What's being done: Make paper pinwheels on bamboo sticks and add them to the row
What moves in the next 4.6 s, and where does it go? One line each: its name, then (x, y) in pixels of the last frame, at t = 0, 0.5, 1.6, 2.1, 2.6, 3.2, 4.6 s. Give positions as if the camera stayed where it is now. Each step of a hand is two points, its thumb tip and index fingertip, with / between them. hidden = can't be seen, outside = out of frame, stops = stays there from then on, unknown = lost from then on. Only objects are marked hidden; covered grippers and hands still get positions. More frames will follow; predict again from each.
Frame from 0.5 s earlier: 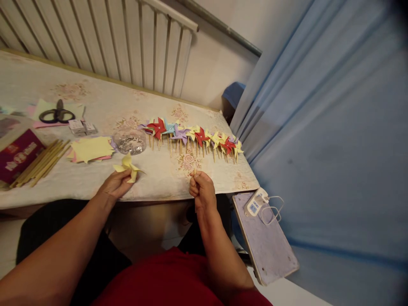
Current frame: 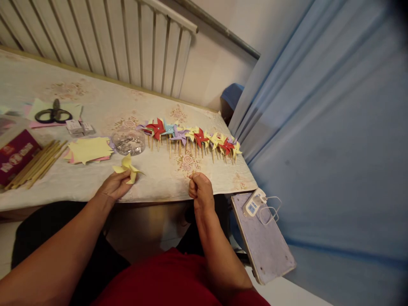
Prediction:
yellow paper pinwheel: (127, 169) (127, 169) (128, 169) (128, 169) (153, 180) (154, 194) (155, 196)
bamboo stick: (193, 182) (193, 183) (193, 184) (192, 184) (185, 192) (168, 195) (162, 203)
left hand: (132, 173)/(128, 164) (133, 173)/(128, 166) (134, 173)/(129, 165) (134, 173)/(129, 165) (157, 183)/(152, 183) (159, 193)/(154, 192) (158, 194)/(151, 192)
right hand: (192, 175)/(192, 177) (192, 176)/(190, 177) (191, 177)/(189, 178) (191, 181)/(188, 175) (182, 181)/(180, 174) (167, 191)/(169, 189) (157, 197)/(161, 196)

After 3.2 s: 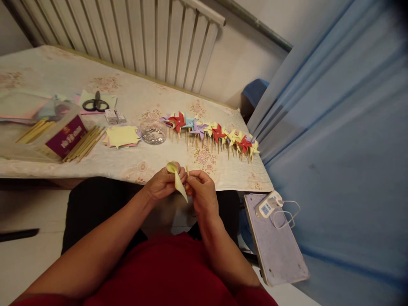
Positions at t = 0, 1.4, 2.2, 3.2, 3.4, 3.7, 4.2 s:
bamboo stick: (188, 180) (183, 187) (183, 188) hidden hidden hidden hidden
right hand: (188, 176)/(189, 175) (179, 180)/(182, 181) (179, 180)/(183, 180) (178, 180)/(183, 181) (177, 180)/(182, 181) (177, 179)/(181, 180) (181, 182)/(183, 182)

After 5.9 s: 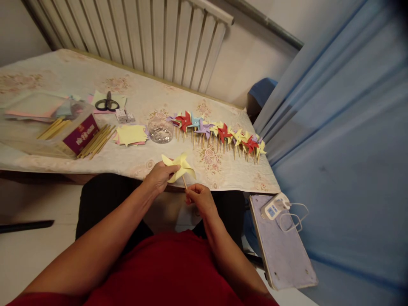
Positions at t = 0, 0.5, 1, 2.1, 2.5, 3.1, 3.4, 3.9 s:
yellow paper pinwheel: (180, 166) (184, 165) (190, 163) (187, 164) (196, 163) (215, 156) (214, 156) (209, 162)
bamboo stick: (186, 184) (188, 182) (193, 181) (191, 182) (198, 178) (216, 170) (218, 167) (215, 171)
left hand: (183, 167)/(179, 165) (177, 156)/(180, 164) (182, 171)/(181, 174) (184, 172)/(181, 180) (163, 161)/(163, 165) (157, 158)/(156, 162) stops
right hand: (186, 190)/(187, 192) (188, 189)/(190, 191) (192, 186)/(193, 189) (191, 187)/(192, 190) (197, 183)/(198, 186) (216, 173)/(216, 176) (220, 173)/(220, 175) (219, 174)/(217, 176)

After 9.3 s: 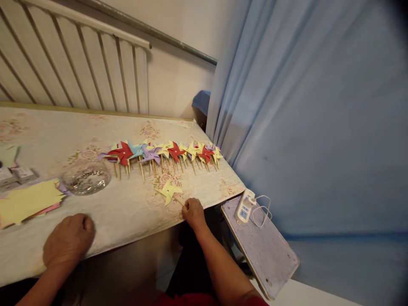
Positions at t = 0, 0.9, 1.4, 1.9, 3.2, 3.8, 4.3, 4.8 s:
yellow paper pinwheel: (169, 191) (170, 193) (170, 194) (167, 194) (134, 202) (139, 194) (125, 174) (120, 161)
bamboo stick: (179, 201) (180, 204) (180, 205) (176, 206) (148, 211) (149, 206) (130, 189) (124, 176)
right hand: (188, 206)/(186, 207) (188, 208)/(185, 210) (188, 210)/(186, 211) (184, 212)/(181, 213) (160, 216)/(154, 217) (157, 213)/(154, 216) (136, 197)/(134, 200) (129, 185)/(125, 187)

